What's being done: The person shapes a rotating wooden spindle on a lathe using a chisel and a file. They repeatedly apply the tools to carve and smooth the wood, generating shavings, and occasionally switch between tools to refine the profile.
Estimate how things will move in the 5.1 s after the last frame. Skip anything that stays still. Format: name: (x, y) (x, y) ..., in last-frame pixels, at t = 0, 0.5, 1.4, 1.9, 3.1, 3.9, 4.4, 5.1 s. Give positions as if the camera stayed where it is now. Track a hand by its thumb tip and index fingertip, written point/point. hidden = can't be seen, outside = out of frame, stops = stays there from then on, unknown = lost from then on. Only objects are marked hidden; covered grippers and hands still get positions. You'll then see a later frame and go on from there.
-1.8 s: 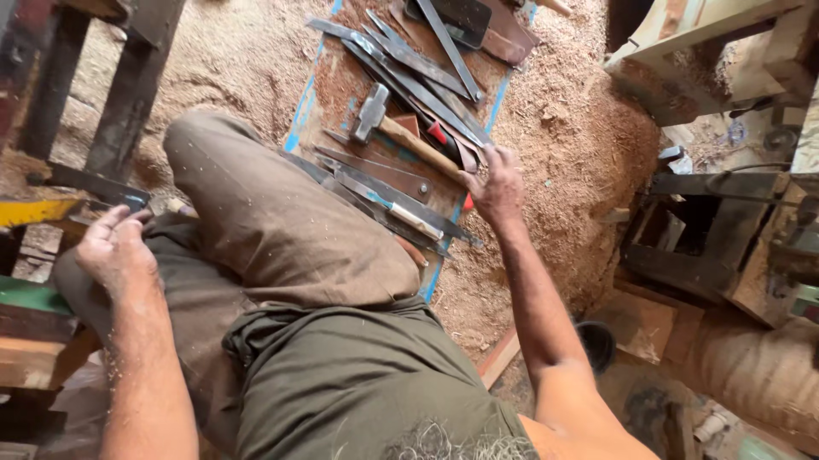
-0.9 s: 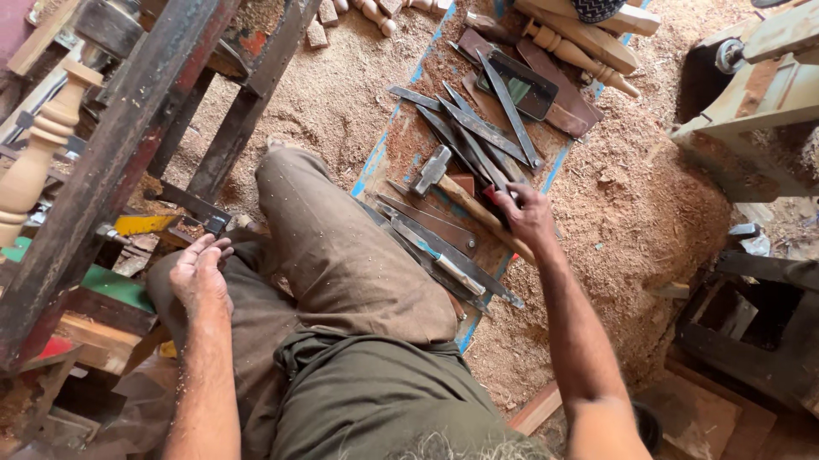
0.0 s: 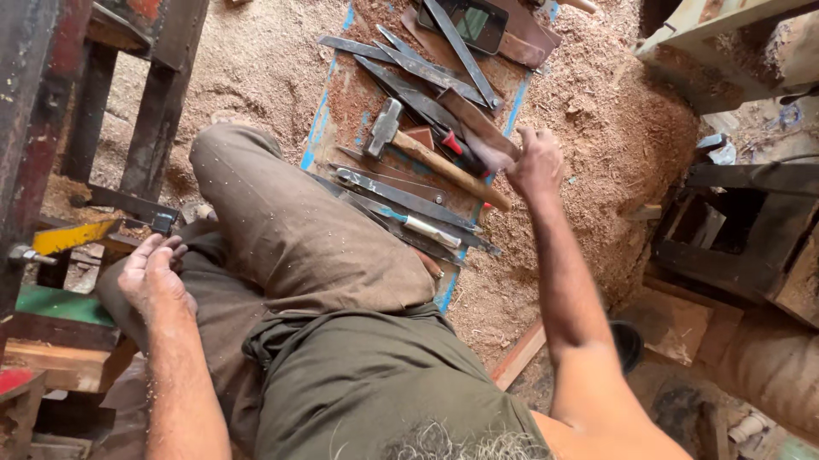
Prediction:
narrow flat steel chisel: hidden hidden (404, 87) (360, 68) (58, 153) (71, 150) (61, 145) (37, 127)
wide rusty flat blade: (481, 125) (490, 77) (473, 46) stops
left hand: (167, 249)/(159, 233) (191, 241)/(184, 228) (187, 220)/(191, 209) (145, 259)/(126, 245) (28, 189)/(5, 136) (26, 183)/(14, 134) (20, 183)/(3, 131) outside
right hand: (497, 156)/(519, 133) (513, 114)/(527, 96) (433, 125)/(428, 104) (386, 119)/(386, 111) (117, 175)/(84, 146) (130, 170)/(99, 142) (119, 159)/(86, 133) (105, 128)/(76, 107)

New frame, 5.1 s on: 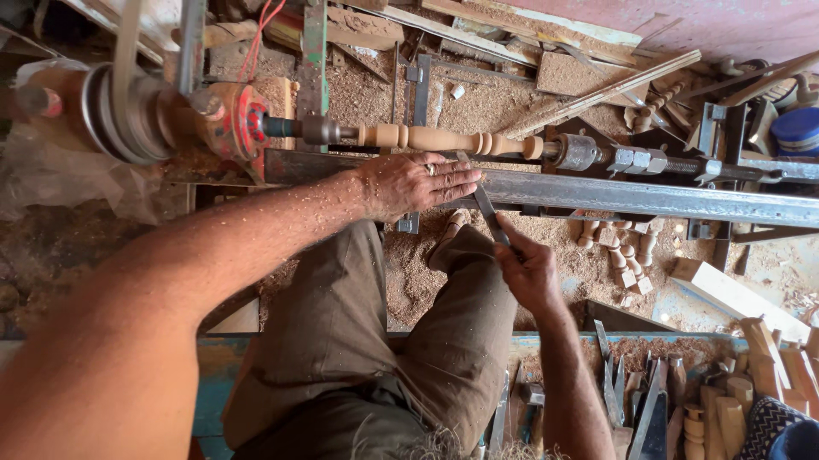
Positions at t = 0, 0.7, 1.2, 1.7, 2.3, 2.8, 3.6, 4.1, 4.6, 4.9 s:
narrow flat steel chisel: (485, 207) (463, 214) (454, 218) (462, 220) (454, 224) (461, 221) (454, 219) (454, 218) (463, 216) (462, 216)
left hand: (424, 185)/(472, 182) (438, 196)/(463, 188) (439, 196)/(465, 188) (435, 204)/(454, 194) (439, 204)/(459, 192) (438, 200)/(456, 193) (440, 197)/(459, 188) (443, 197)/(469, 184) (446, 193)/(476, 184) (447, 195)/(483, 183)
right hand: (496, 247)/(501, 218) (466, 261)/(476, 231) (441, 261)/(458, 231) (472, 264)/(477, 234) (450, 267)/(462, 237) (476, 264)/(478, 234) (447, 264)/(461, 235) (440, 257)/(457, 230) (444, 257)/(463, 229) (448, 256)/(465, 227)

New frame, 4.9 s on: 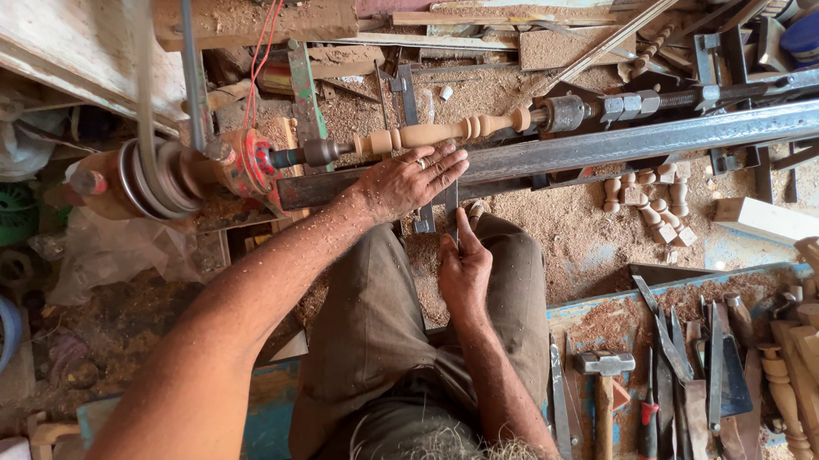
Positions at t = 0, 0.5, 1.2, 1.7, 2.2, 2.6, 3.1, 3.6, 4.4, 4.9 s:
narrow flat steel chisel: (452, 198) (454, 198) (461, 199) (465, 194) (470, 190) (477, 188) (482, 181) (482, 174) (480, 168) (474, 177)
left hand: (434, 180)/(465, 162) (433, 180)/(469, 162) (438, 179)/(474, 167) (432, 176)/(471, 166) (434, 173)/(473, 161) (434, 169)/(474, 160) (435, 168)/(471, 156) (431, 169)/(465, 157) (425, 170)/(455, 157) (430, 185)/(450, 169)
right hand: (445, 239)/(458, 209) (446, 240)/(460, 210) (449, 239)/(465, 209) (464, 235)/(475, 205) (471, 228)/(480, 198) (485, 228)/(489, 199) (500, 222)/(497, 193) (509, 214)/(502, 185) (513, 199)/(497, 173) (508, 211)/(495, 183)

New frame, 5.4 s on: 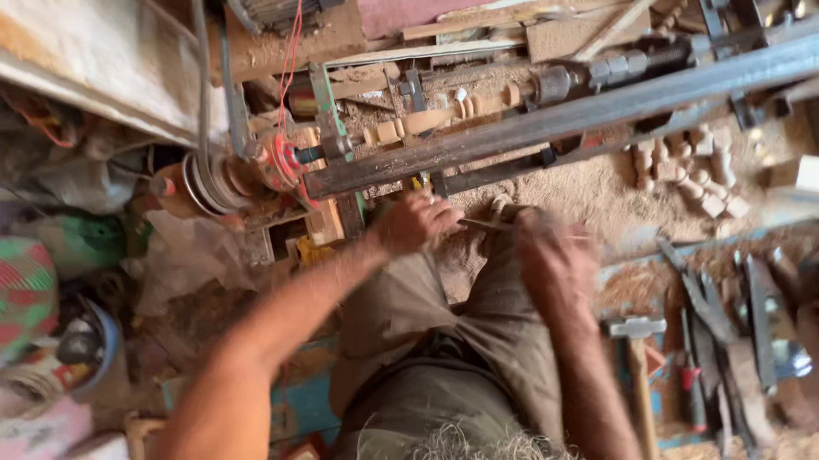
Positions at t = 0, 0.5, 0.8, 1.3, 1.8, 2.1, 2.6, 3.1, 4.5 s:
narrow flat steel chisel: (486, 225) (444, 181) (435, 175) (442, 168) (458, 161) (462, 155) (464, 158) (490, 183) (494, 129)
left hand: (463, 224)/(455, 212) (413, 206)/(415, 176) (413, 178)/(440, 149) (416, 161)/(445, 145) (426, 157)/(461, 138) (430, 156)/(464, 134) (430, 169)/(466, 140) (463, 176)/(491, 155) (447, 147)/(486, 109)
right hand: (540, 235)/(526, 216) (451, 214)/(455, 186) (432, 203)/(441, 178) (434, 201)/(446, 176) (449, 194)/(459, 170) (450, 190)/(462, 166) (448, 191)/(466, 167) (491, 206)/(498, 174) (509, 160)/(503, 133)

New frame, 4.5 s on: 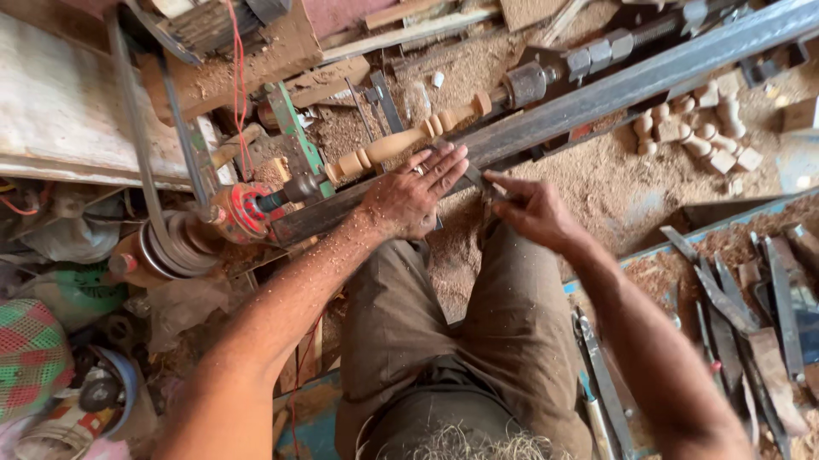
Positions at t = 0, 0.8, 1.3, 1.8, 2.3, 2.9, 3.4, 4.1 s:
narrow flat steel chisel: (475, 176) (498, 168) (486, 177) (452, 194) (522, 170) (511, 172) (510, 166) (498, 169)
left hand: (428, 199)/(463, 161) (441, 173)/(489, 146) (460, 166)/(481, 147) (462, 167)/(471, 149) (541, 243)/(525, 255) (462, 185)/(497, 157) (471, 170)/(496, 143) (464, 163)/(493, 141)
right hand: (495, 207)/(486, 176) (520, 190)/(510, 165) (502, 205)/(497, 179) (443, 216)/(454, 187) (530, 224)/(521, 221) (529, 207)/(533, 171) (529, 197)/(528, 166) (506, 205)/(512, 175)

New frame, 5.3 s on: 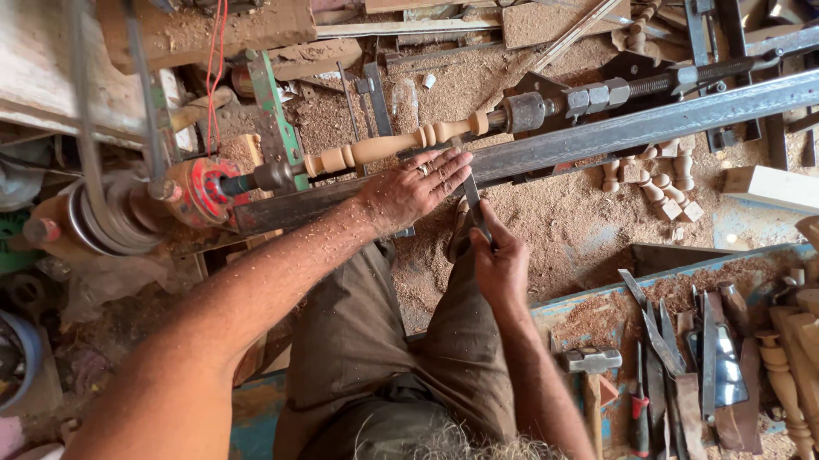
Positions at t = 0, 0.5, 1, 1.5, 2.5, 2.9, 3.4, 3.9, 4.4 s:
narrow flat steel chisel: (471, 193) (472, 188) (483, 187) (470, 187) (465, 179) (482, 176) (491, 174) (478, 177) (470, 175)
left hand: (438, 181)/(468, 166) (427, 174)/(467, 164) (433, 176)/(469, 160) (429, 174)/(464, 156) (429, 171)/(464, 146) (431, 168)/(464, 150) (422, 158)/(468, 152) (432, 161)/(468, 145) (427, 155)/(468, 143)
right hand: (474, 232)/(484, 204) (473, 235)/(482, 210) (499, 225)/(500, 197) (471, 225)/(482, 196) (456, 219)/(474, 194) (496, 221)/(499, 193) (510, 210)/(507, 182) (481, 217)/(491, 186) (470, 220)/(484, 192)

